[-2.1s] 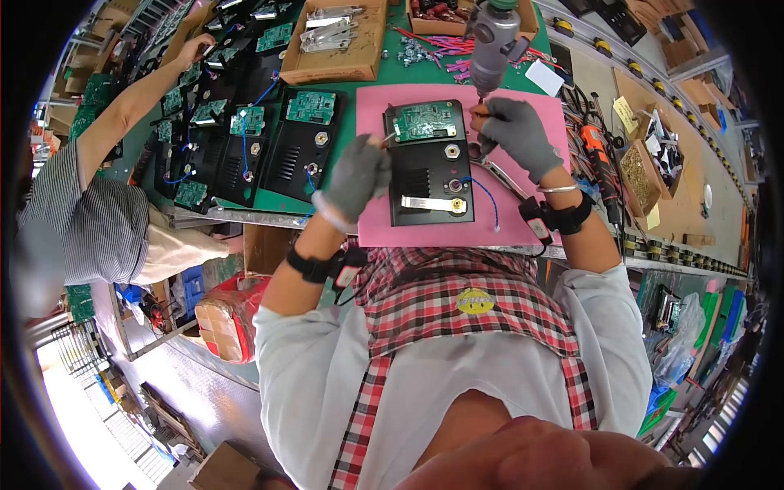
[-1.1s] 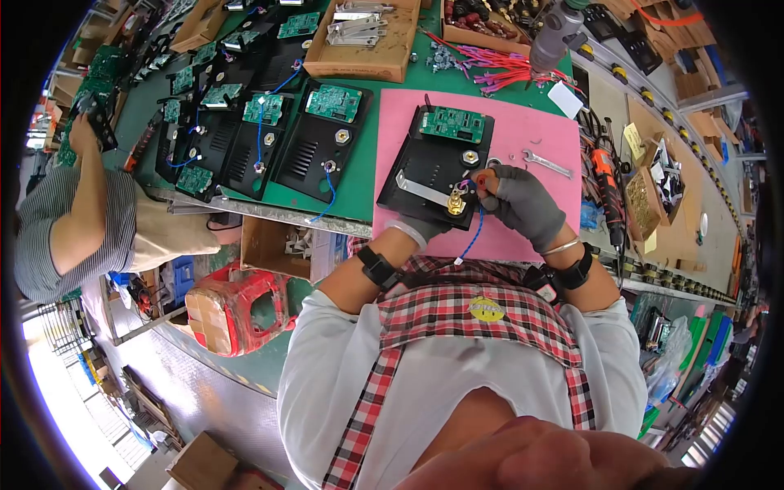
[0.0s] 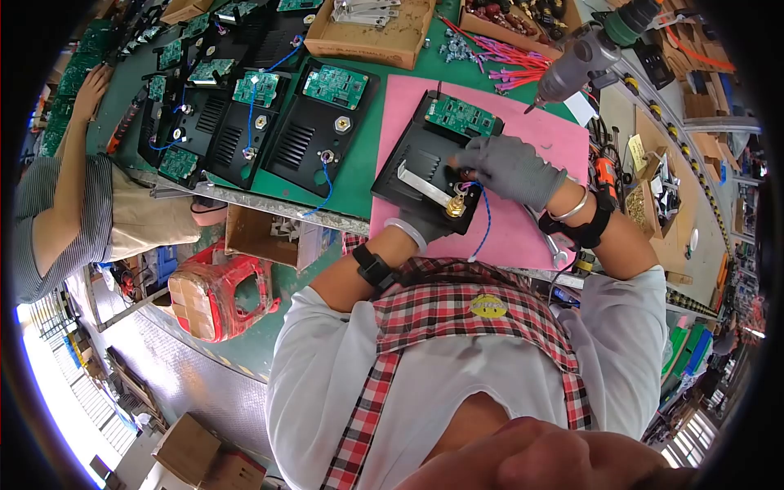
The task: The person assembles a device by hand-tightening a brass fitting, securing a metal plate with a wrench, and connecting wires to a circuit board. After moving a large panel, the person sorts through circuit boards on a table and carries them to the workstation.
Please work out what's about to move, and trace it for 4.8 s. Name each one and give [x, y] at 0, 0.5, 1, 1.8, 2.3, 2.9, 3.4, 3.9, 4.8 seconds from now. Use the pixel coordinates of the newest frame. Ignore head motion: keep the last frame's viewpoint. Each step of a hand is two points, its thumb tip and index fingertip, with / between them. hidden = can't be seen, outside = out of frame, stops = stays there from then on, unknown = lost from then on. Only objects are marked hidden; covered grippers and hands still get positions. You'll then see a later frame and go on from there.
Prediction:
left hand: [468, 186]/[470, 178] [466, 212]/[478, 187] [426, 200]/[449, 171] [437, 200]/[450, 180] [441, 208]/[456, 184] [428, 207]/[445, 188] [431, 210]/[449, 191] [429, 209]/[449, 199] [426, 207]/[445, 197]
right hand: [475, 174]/[466, 166] [475, 176]/[475, 170] [468, 180]/[469, 171] [468, 181]/[466, 173] [470, 186]/[468, 178] [532, 162]/[528, 155] [471, 189]/[467, 181] [468, 186]/[473, 180] [477, 176]/[479, 167]

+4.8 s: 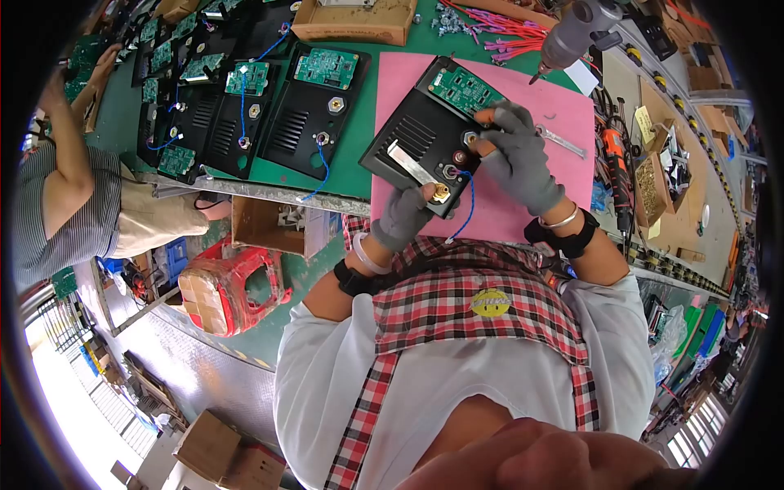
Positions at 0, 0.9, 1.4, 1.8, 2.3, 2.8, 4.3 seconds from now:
black panel with green circuit board: [437, 136] [436, 135] [438, 134] [445, 145] [458, 148] [439, 153] [443, 155]
small open-end wrench: [562, 141] [562, 141] [562, 141] [557, 140] [544, 155] [490, 155] [491, 159]
small red terminal fitting: [459, 157] hidden hidden [474, 161] [479, 173] [467, 170] [473, 173]
left hand: [425, 182]/[446, 172] [429, 183]/[450, 171] [429, 187]/[449, 171] [420, 203]/[428, 174] [438, 162]/[446, 148] [410, 158]/[419, 148] [413, 158]/[421, 155]
right hand: [477, 147]/[478, 138] [467, 158]/[469, 148] [463, 160]/[469, 146] [566, 141]/[566, 129] [552, 166]/[543, 147] [494, 160]/[492, 145] [494, 162]/[498, 151]

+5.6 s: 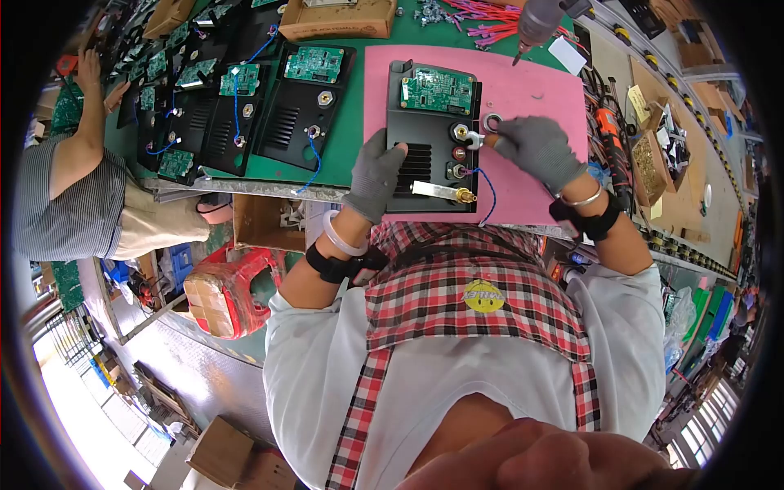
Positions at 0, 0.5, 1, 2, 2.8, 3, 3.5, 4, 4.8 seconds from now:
black panel with green circuit board: [432, 138] [432, 137] [432, 136] [452, 144] stops
small open-end wrench: [492, 142] [479, 131] [474, 132] [544, 123] stops
red wire with ring terminal: hidden hidden hidden hidden hidden [596, 25] [566, 152] [485, 160] [467, 154]
small red terminal fitting: [459, 153] [459, 152] [458, 150] [479, 152] stops
left hand: [402, 143]/[407, 141] [403, 145]/[408, 141] [402, 147]/[407, 142] [420, 156]/[427, 143] [399, 150]/[394, 146] [397, 146]/[392, 141] [547, 163]/[556, 145] [479, 164]/[478, 154] [461, 155]/[460, 150]
right hand: [493, 139]/[502, 135] [482, 133]/[488, 118] [479, 134]/[485, 119] [545, 131]/[548, 127] [591, 54]/[590, 52] [617, 38]/[618, 32] [579, 162]/[569, 143] [536, 147]/[527, 137] [500, 111]/[497, 102]

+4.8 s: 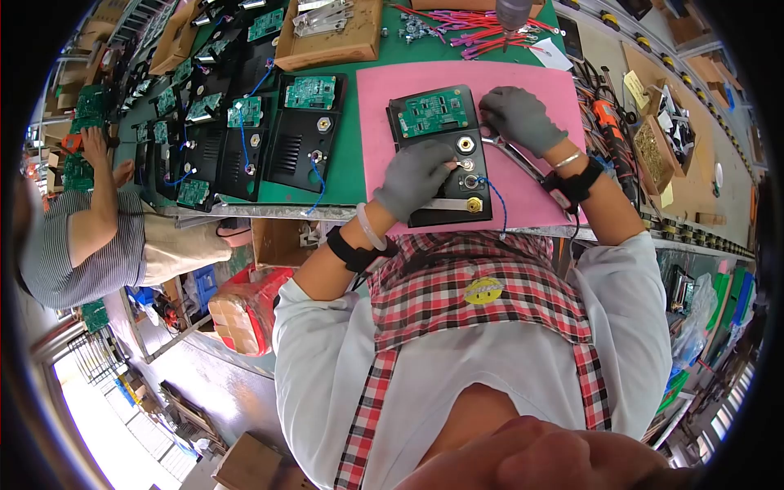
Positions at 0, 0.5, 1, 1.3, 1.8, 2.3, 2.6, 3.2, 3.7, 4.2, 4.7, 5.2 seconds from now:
black panel with green circuit board: [440, 156] [440, 156] [440, 156] [440, 156] [440, 156] [440, 156] [440, 156] [440, 156] [440, 156] [440, 156] [440, 156] [452, 167]
small open-end wrench: [538, 127] [538, 127] [538, 127] [538, 127] [538, 127] [538, 127] [538, 127] [511, 140] [477, 147] [465, 151] [479, 152] [491, 168]
red wire with ring terminal: [459, 164] hidden hidden hidden [459, 165] [458, 165] [458, 165] [457, 166] [457, 166] [457, 166] [459, 167] [462, 181]
small red terminal fitting: [468, 164] [468, 164] [468, 164] [468, 164] [468, 164] [468, 164] [468, 164] [468, 164] [468, 164] [468, 164] [468, 164] [472, 180]
left hand: [453, 166]/[452, 160] [453, 167]/[453, 160] [458, 170]/[457, 163] [457, 169]/[453, 166] [455, 166]/[452, 161] [453, 167]/[450, 162] [455, 165]/[452, 160] [451, 166]/[452, 162] [452, 167]/[454, 160] [456, 166]/[455, 160] [454, 166]/[457, 157] [456, 181]/[462, 174]
right hand: [489, 117]/[486, 109] [476, 170]/[471, 155] [471, 170]/[472, 158] [475, 179]/[472, 158] [482, 159]/[482, 146] [471, 172]/[470, 156] [481, 153]/[482, 139] [513, 146]/[505, 134] [487, 145]/[484, 139] [471, 149]/[468, 134] [486, 153]/[490, 137] [494, 174]/[500, 164]

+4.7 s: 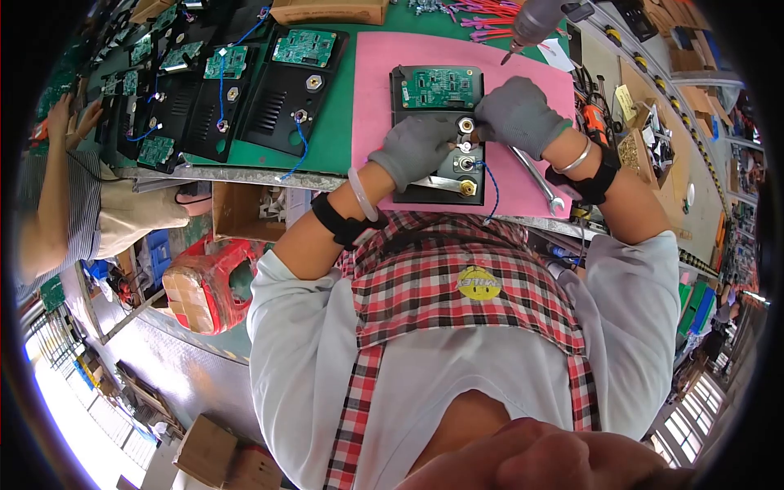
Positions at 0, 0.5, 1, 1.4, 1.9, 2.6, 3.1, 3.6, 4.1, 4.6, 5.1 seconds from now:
small open-end wrench: [478, 134] [488, 152] [526, 116] [533, 121] stops
red wire with ring terminal: [457, 146] [458, 161] [455, 154] [444, 123] stops
flat silver metal strip: hidden hidden hidden hidden hidden outside [462, 92] [444, 111] [449, 109] stops
small red terminal fitting: [466, 147] [468, 161] [473, 133] stops
left hand: [452, 144]/[454, 136] [451, 160]/[458, 153] [453, 153]/[454, 149] [409, 30]/[403, 20] outside outside [429, 87]/[421, 81] [421, 112]/[416, 107] [425, 117]/[436, 105] stops
right hand: [485, 136]/[491, 121] [490, 158]/[497, 149] [532, 127]/[531, 117] [463, 39]/[455, 31] [422, 11]/[417, 5] outside/[478, 0] [533, 91]/[518, 79] [485, 114]/[476, 107] [483, 109]/[479, 105] [473, 111]/[474, 101] [475, 114]/[476, 103]

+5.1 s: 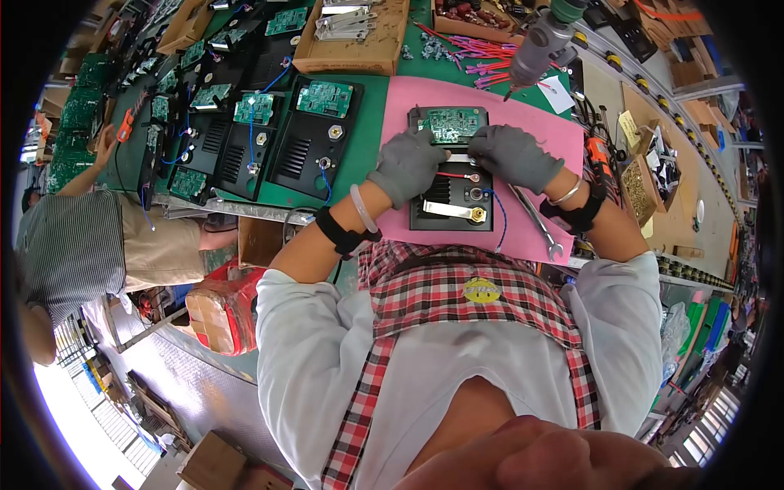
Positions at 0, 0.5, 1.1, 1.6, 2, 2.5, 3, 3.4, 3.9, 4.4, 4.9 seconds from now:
grey pneumatic screwdriver: [541, 48] [541, 48] [541, 48] [553, 44] [524, 111] [484, 108] [470, 96] [489, 75] [491, 77] [466, 82] [424, 109]
left hand: [432, 163]/[444, 156] [430, 165]/[441, 158] [432, 163]/[443, 157] [432, 164]/[443, 158] [432, 163]/[443, 157] [432, 164]/[443, 159] [439, 162]/[445, 157] [437, 162]/[445, 157] [439, 164]/[442, 158] [440, 167]/[425, 156] [431, 167]/[424, 162]
right hand: [478, 161]/[480, 150] [474, 160]/[484, 151] [471, 161]/[481, 151] [538, 71]/[533, 53] [517, 132]/[522, 72] [481, 129]/[496, 69] [481, 145]/[472, 82] [512, 146]/[484, 79] [486, 140]/[482, 80] [473, 143]/[478, 78] [469, 162]/[485, 95]

